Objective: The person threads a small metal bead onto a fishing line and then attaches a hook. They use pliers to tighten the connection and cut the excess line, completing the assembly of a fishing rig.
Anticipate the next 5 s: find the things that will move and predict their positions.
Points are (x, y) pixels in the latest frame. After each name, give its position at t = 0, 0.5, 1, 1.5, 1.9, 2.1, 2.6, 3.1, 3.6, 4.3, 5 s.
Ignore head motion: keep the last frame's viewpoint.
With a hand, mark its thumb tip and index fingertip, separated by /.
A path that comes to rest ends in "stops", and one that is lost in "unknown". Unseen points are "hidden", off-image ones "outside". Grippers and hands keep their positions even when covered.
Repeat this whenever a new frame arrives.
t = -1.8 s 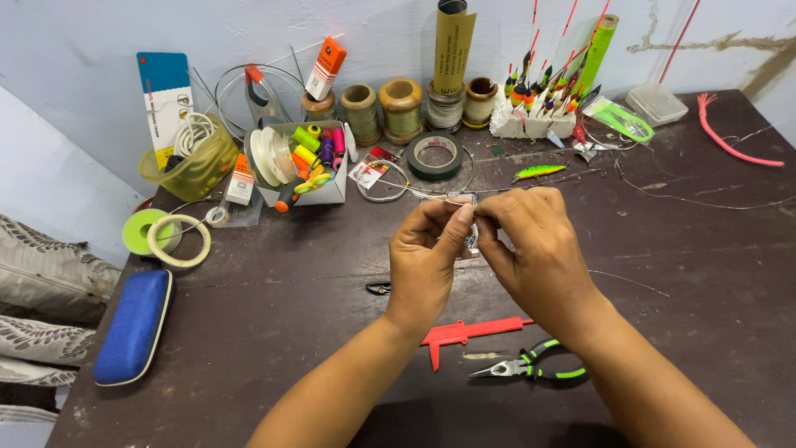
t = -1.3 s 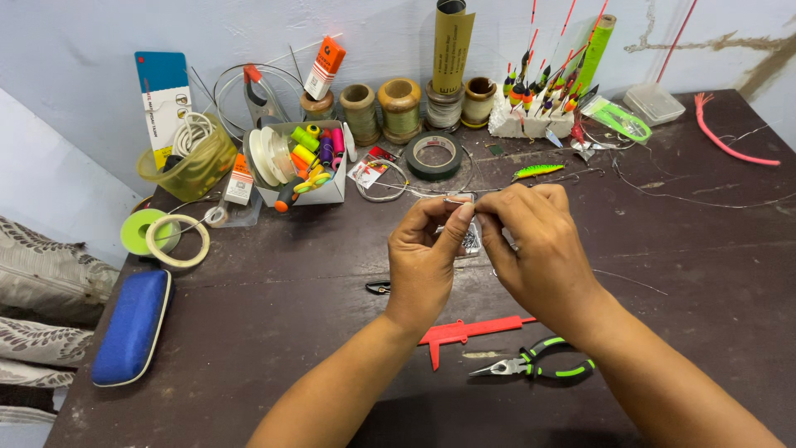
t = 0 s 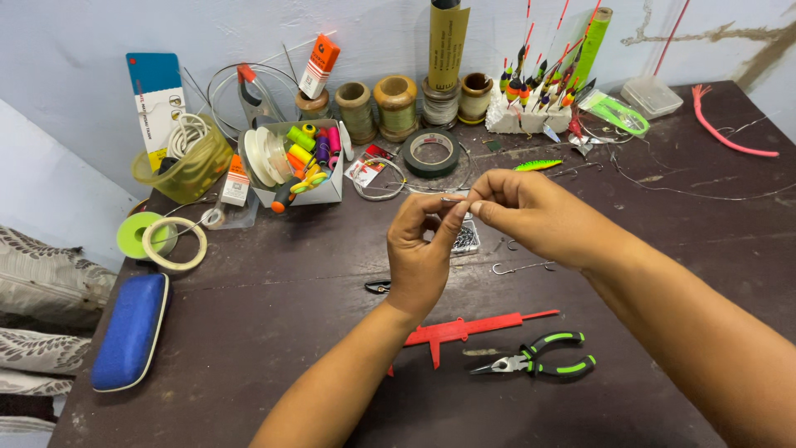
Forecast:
thin wire fishing rig with hook: (460, 200) (458, 195) (457, 197) (458, 200) (459, 201) (460, 202) (465, 205) (472, 207) (474, 209) (477, 213) (481, 218)
left hand: (463, 203)/(459, 199) (459, 198)/(458, 195) (460, 198)/(456, 198) (464, 202)/(459, 199) (463, 205)/(458, 201) (464, 203)/(459, 201) (469, 209)/(464, 203) (474, 213)/(471, 208) (478, 214)/(476, 210) (481, 217)/(482, 215) (486, 221)/(484, 219)
right hand: (474, 210)/(470, 217) (474, 211)/(464, 199) (481, 217)/(474, 219) (484, 207)/(472, 209) (478, 214)/(476, 213) (482, 215)/(479, 217) (488, 217)/(486, 227) (494, 219)/(491, 229) (498, 222)/(490, 228) (495, 227)/(489, 231) (499, 230)/(502, 240)

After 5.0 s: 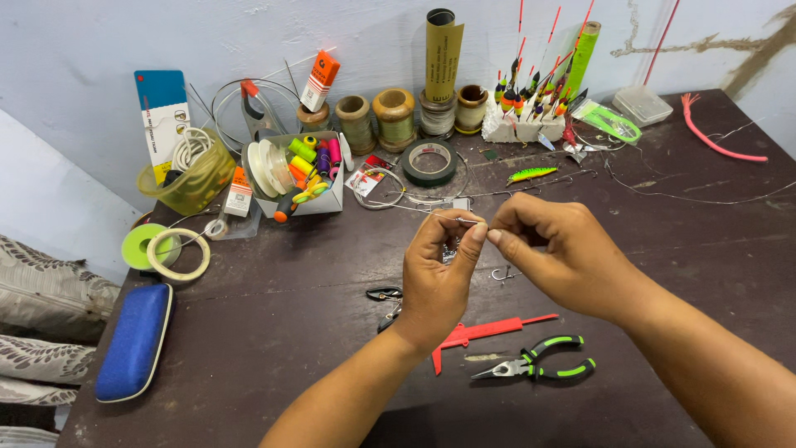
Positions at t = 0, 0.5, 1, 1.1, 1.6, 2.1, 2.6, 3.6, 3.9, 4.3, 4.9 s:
left hand: (482, 226)/(480, 223) (484, 229)/(484, 227) (491, 233)/(486, 222) (497, 237)/(485, 219) (483, 227)/(479, 213) (472, 220)/(471, 213) (477, 226)/(476, 224) (471, 219)/(470, 218) (470, 217)/(470, 215) (467, 217)/(467, 215) (474, 223)/(471, 217)
right hand: (495, 233)/(498, 244) (500, 233)/(499, 246) (493, 231)/(496, 241) (494, 231)/(495, 242) (490, 223)/(492, 234) (497, 224)/(482, 232) (490, 227)/(488, 236) (489, 226)/(476, 220) (486, 221)/(476, 224) (483, 221)/(478, 225) (485, 227)/(488, 230)

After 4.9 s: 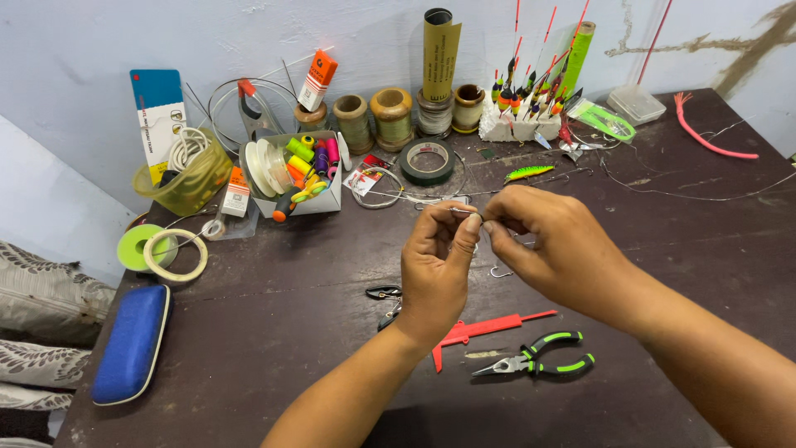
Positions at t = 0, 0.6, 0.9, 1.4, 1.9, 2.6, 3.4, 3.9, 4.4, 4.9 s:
right hand: (485, 223)/(489, 226) (497, 235)/(496, 243) (491, 225)/(486, 223) (493, 217)/(490, 222) (492, 223)/(488, 226) (490, 222)/(483, 225) (498, 219)/(485, 226) (492, 221)/(497, 237) (493, 219)/(496, 240) (492, 226)/(484, 232)

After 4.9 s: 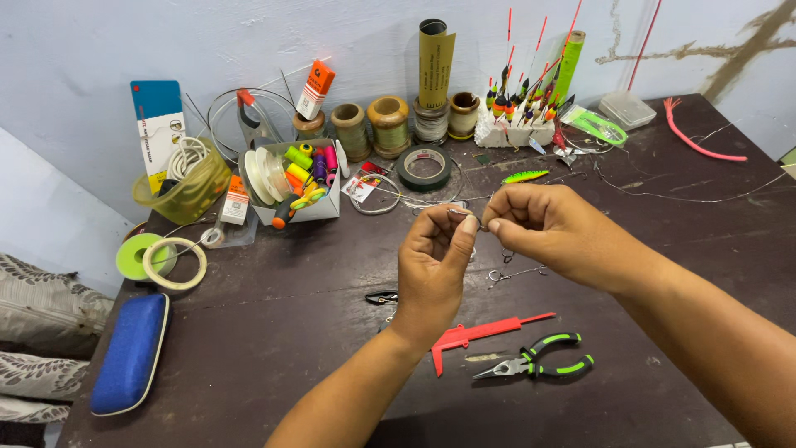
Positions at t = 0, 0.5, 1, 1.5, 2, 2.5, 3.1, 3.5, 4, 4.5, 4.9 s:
right hand: (490, 229)/(483, 236) (492, 239)/(492, 237) (492, 238)/(492, 237) (494, 233)/(491, 235) (492, 227)/(489, 238) (486, 233)/(493, 245) (482, 229)/(467, 221) (483, 226)/(476, 232) (479, 227)/(477, 236) (489, 228)/(484, 240) (483, 229)/(472, 232)

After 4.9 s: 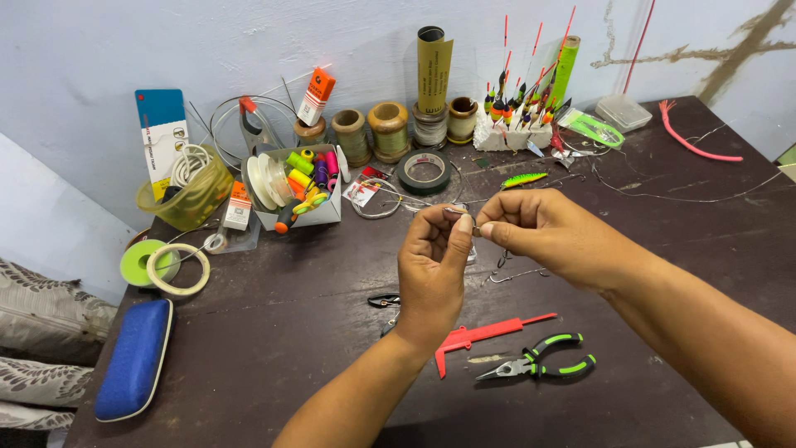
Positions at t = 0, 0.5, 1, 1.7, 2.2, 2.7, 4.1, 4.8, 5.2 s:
thin wire fishing rig with hook: (465, 215) (466, 214) (464, 218) (465, 219) (467, 220) (468, 227) (444, 272) stops
left hand: (466, 221)/(465, 217) (468, 218)/(464, 215) (462, 227)/(459, 221) (467, 227)/(463, 222) (466, 226)/(464, 220) (467, 233)/(462, 226) (444, 279)/(438, 276) (446, 284)/(441, 279) (447, 286)/(441, 280)
right hand: (481, 229)/(470, 232) (483, 231)/(471, 237) (481, 234)/(473, 234) (485, 237)/(481, 239) (487, 234)/(481, 235) (486, 240)/(486, 246) (459, 275)/(470, 293) (456, 281)/(482, 295) (457, 274)/(479, 292)

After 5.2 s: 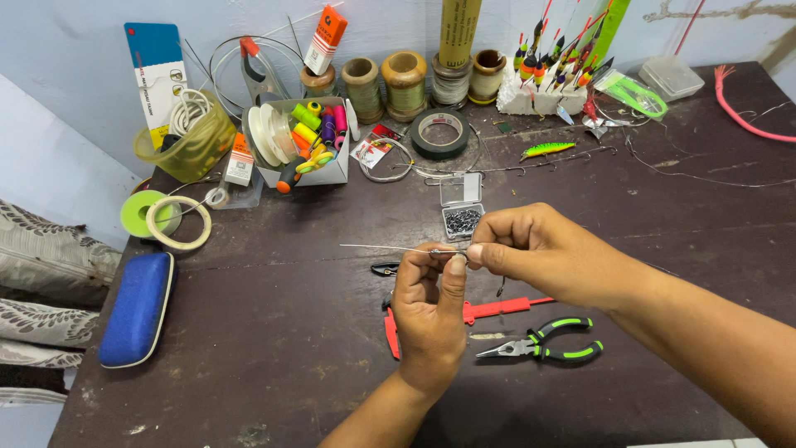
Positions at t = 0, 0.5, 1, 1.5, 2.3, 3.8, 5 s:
right hand: (469, 251)/(491, 273) (470, 253)/(485, 272) (467, 250)/(477, 273) (465, 246)/(479, 274) (463, 265)/(466, 262) (462, 268)/(467, 277) (464, 272)/(465, 264)

